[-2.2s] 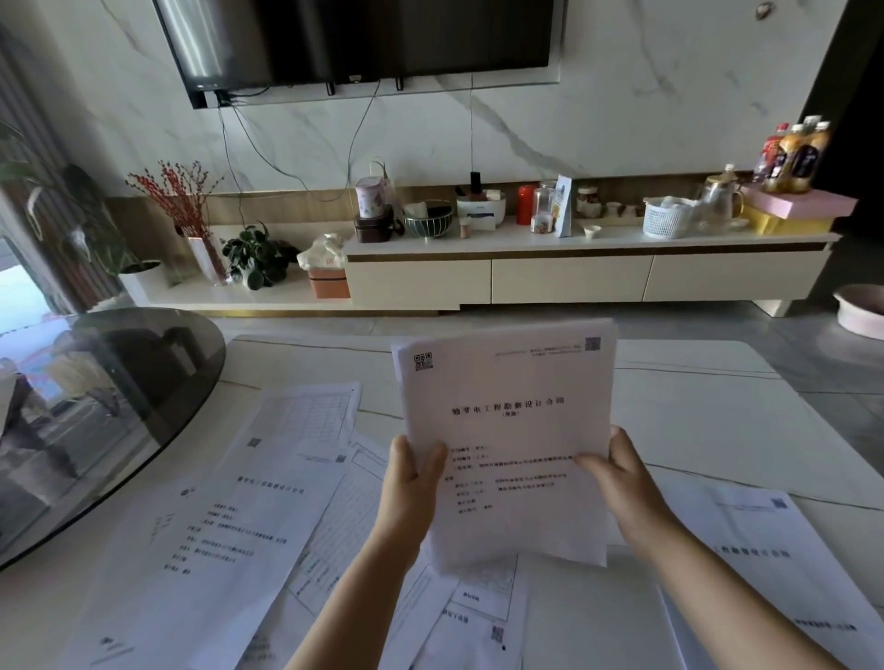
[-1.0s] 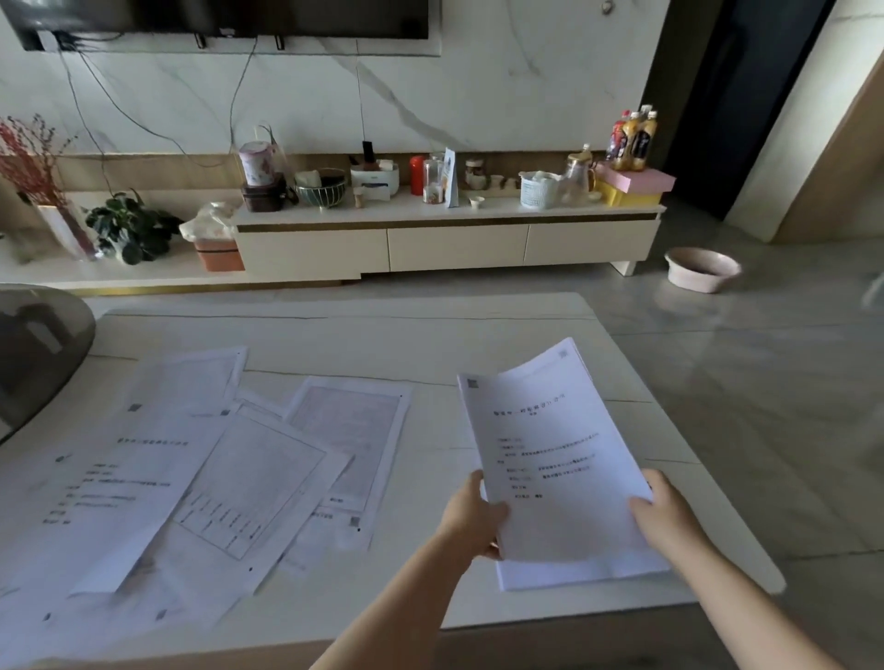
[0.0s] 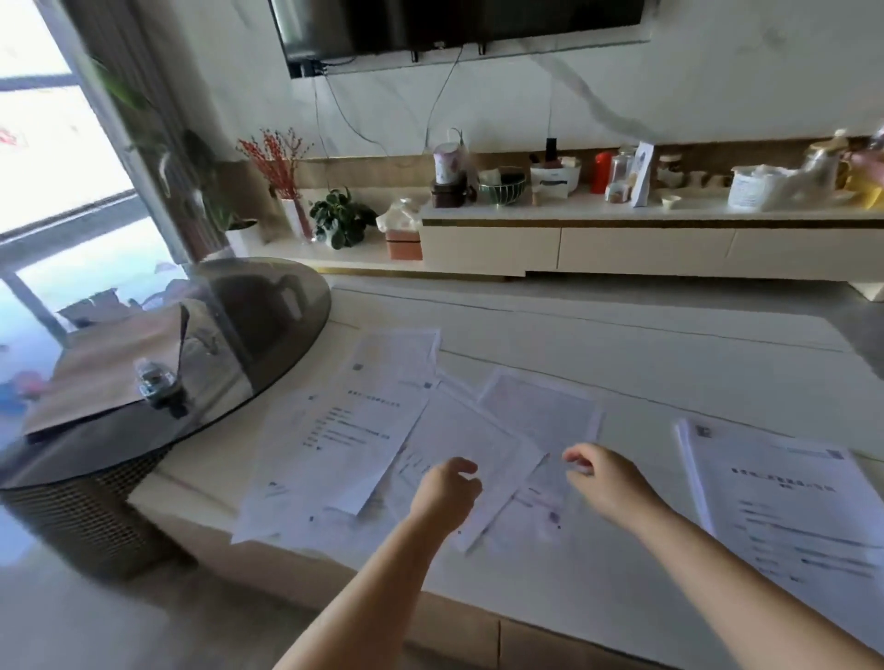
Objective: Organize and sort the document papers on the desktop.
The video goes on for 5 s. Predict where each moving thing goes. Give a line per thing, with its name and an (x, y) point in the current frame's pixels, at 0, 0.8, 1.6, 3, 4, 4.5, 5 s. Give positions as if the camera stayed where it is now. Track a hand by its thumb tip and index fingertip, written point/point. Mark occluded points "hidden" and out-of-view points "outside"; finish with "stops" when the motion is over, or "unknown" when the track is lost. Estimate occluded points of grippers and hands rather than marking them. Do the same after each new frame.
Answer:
sheaf of white documents with title page: (373, 435) (363, 438) (430, 464) (459, 446) (467, 491) (460, 513) (392, 537)
left hand: (473, 479)/(475, 467) (344, 428)/(313, 412) (394, 457)/(362, 437) (400, 412)/(373, 395) (389, 477)/(360, 455) (354, 504)/(318, 482) (323, 527)/(307, 563)
right hand: (571, 472)/(564, 457) (395, 437)/(415, 430) (467, 427)/(476, 410) (489, 431)/(522, 387) (507, 464)/(544, 426) (512, 467)/(548, 447) (424, 501)/(443, 458)

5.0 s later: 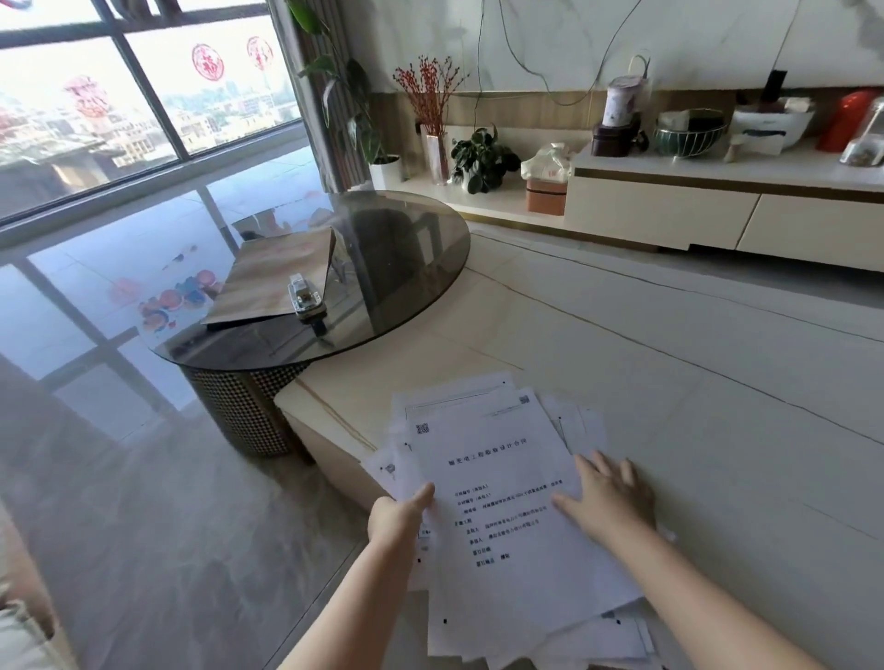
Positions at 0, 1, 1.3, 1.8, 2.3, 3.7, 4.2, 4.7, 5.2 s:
sheaf of white documents with title page: (508, 511) (521, 513) (504, 520) (519, 490) (678, 389) (763, 359) (741, 366) stops
left hand: (441, 480)/(419, 509) (442, 489)/(410, 458) (442, 492)/(425, 507) (485, 472)/(480, 463) (607, 363)/(596, 357) (680, 312)/(676, 309) (668, 338)/(635, 316) (659, 358)/(637, 335) (646, 347)/(639, 341)
right hand: (549, 485)/(576, 443) (580, 478)/(602, 439) (571, 473)/(596, 440) (581, 489)/(611, 453) (762, 388)/(773, 359) (867, 331)/(863, 301) (832, 355)/(857, 317) (832, 361)/(841, 332) (830, 330)/(838, 309)

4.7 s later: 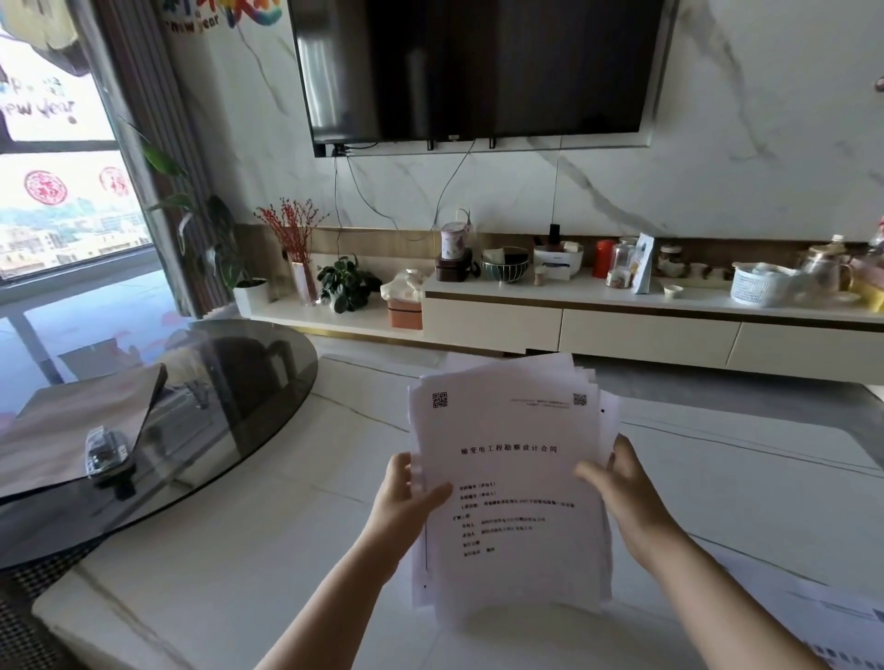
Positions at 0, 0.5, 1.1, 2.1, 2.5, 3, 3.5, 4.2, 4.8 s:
sheaf of white documents with title page: (511, 486) (510, 484) (516, 469) (532, 488) (542, 495) (534, 467) (541, 476) (783, 627) outside
left hand: (449, 485)/(432, 464) (441, 474)/(433, 469) (456, 475)/(446, 469) (475, 383)/(461, 405) (461, 385)/(452, 391) (476, 481)/(471, 471) (486, 526)/(478, 516) (700, 651)/(694, 649) outside
right hand: (573, 466)/(575, 440) (561, 443)/(564, 425) (562, 437)/(576, 420) (603, 417)/(652, 353) (619, 403)/(614, 386) (590, 489)/(589, 468) (594, 549)/(591, 521) outside outside

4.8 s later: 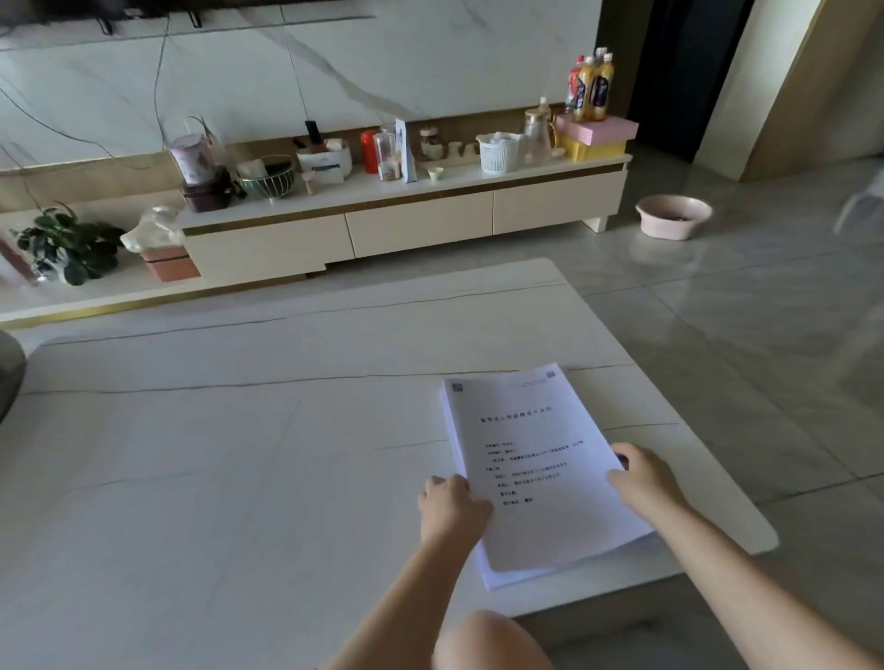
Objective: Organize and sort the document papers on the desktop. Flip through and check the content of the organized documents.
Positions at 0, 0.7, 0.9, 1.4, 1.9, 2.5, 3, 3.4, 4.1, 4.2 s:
sheaf of white documents with title page: (539, 467) (516, 466) (510, 460) (465, 421) (397, 380) (366, 392) (354, 462) (324, 461) (330, 474) (341, 489)
left hand: (480, 501)/(471, 491) (455, 473)/(459, 468) (456, 457)/(453, 461) (412, 418)/(419, 409) (352, 403)/(331, 378) (321, 420)/(314, 416) (339, 439)/(325, 424) (346, 437)/(347, 445) (349, 449)/(369, 447) (360, 465)/(380, 462)
right hand: (619, 475)/(605, 459) (583, 468)/(585, 442) (577, 466)/(575, 444) (505, 400)/(509, 389) (456, 384)/(453, 364) (427, 401)/(421, 387) (398, 441)/(388, 435) (340, 461)/(337, 441) (363, 472)/(366, 436) (371, 485)/(377, 449)

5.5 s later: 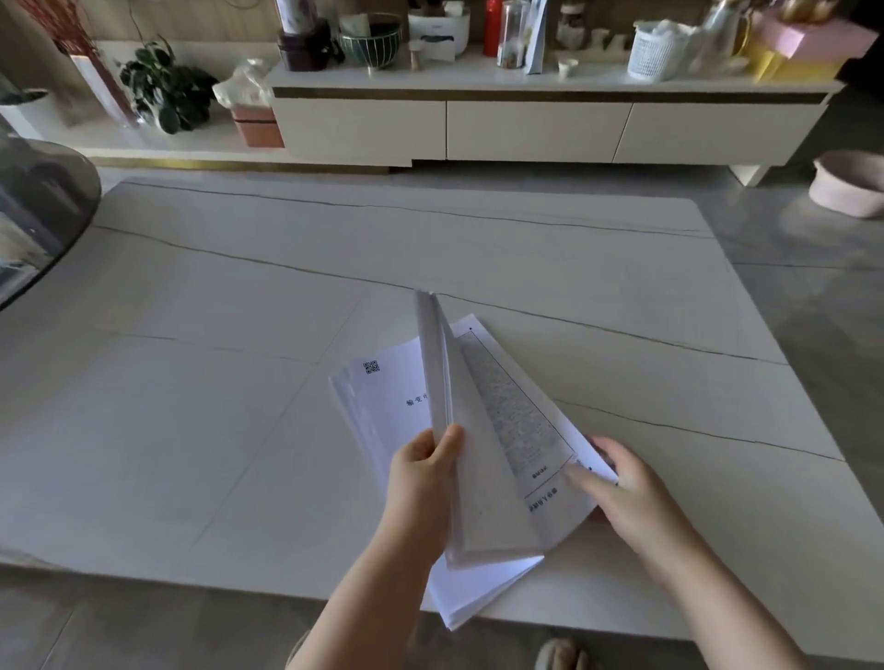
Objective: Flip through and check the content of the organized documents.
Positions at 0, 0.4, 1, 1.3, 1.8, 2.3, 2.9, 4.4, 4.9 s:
sheaf of white documents with title page: (442, 456) (445, 455) (443, 476) (432, 465) (416, 466) stops
printed table form sheet: (522, 428) (530, 419) (528, 423) (499, 376) (502, 368) (526, 367) (492, 393) stops
left hand: (465, 424)/(465, 443) (457, 426)/(458, 446) (453, 433)/(439, 467) (436, 421)/(430, 451) (415, 431)/(426, 450) (415, 430)/(424, 445) (439, 437)/(453, 444) (415, 429)/(403, 398) (419, 424)/(431, 393)
right hand: (559, 461)/(559, 447) (573, 452)/(583, 467) (628, 366)/(624, 374) (482, 414)/(496, 380) (485, 401)/(520, 362) (500, 398)/(521, 360) (438, 542)/(458, 443) (541, 423)/(506, 425) (488, 506)/(500, 431)

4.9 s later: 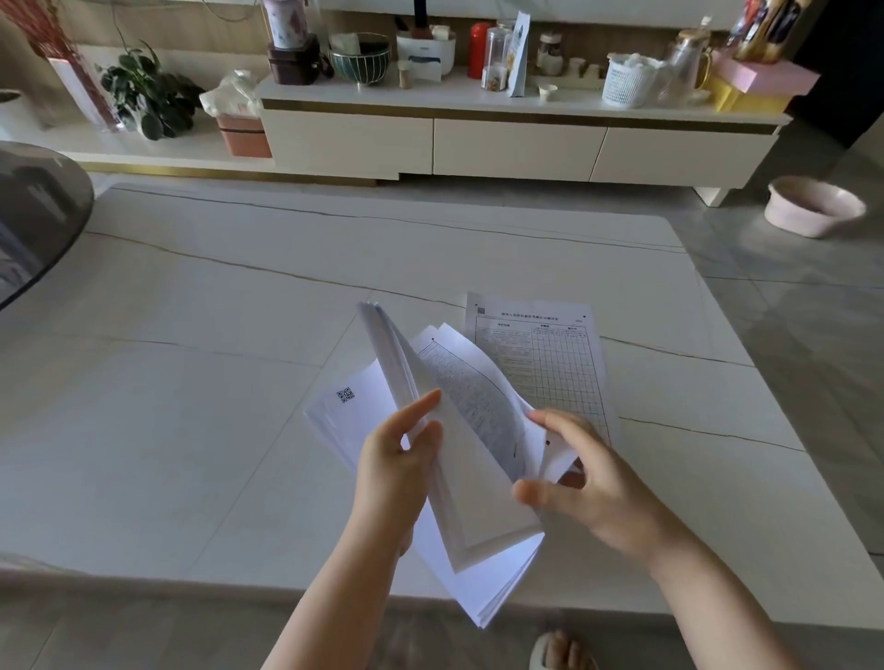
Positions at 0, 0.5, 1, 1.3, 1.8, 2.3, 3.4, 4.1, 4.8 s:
sheaf of white documents with title page: (435, 463) (438, 465) (441, 471) (442, 469) (444, 469) (447, 470) (450, 476) (410, 477) (424, 447)
bunch of printed table forms: (483, 401) (458, 403) (499, 422) (513, 433) (511, 434) (514, 434) (503, 419) (521, 401) (515, 364)
left hand: (435, 419)/(449, 389) (433, 418)/(413, 368) (456, 430)/(469, 434) (450, 439)/(461, 439) (454, 443)/(460, 433) (452, 439)/(458, 434) (461, 449)/(471, 450) (383, 428)/(410, 414) (409, 418)/(417, 427)
right hand: (509, 488)/(511, 424) (517, 469)/(495, 459) (527, 446)/(518, 432) (555, 430)/(565, 399) (566, 460)/(540, 456) (559, 463)/(534, 462) (523, 455)/(542, 472) (629, 336)/(595, 332) (517, 259)/(482, 248)

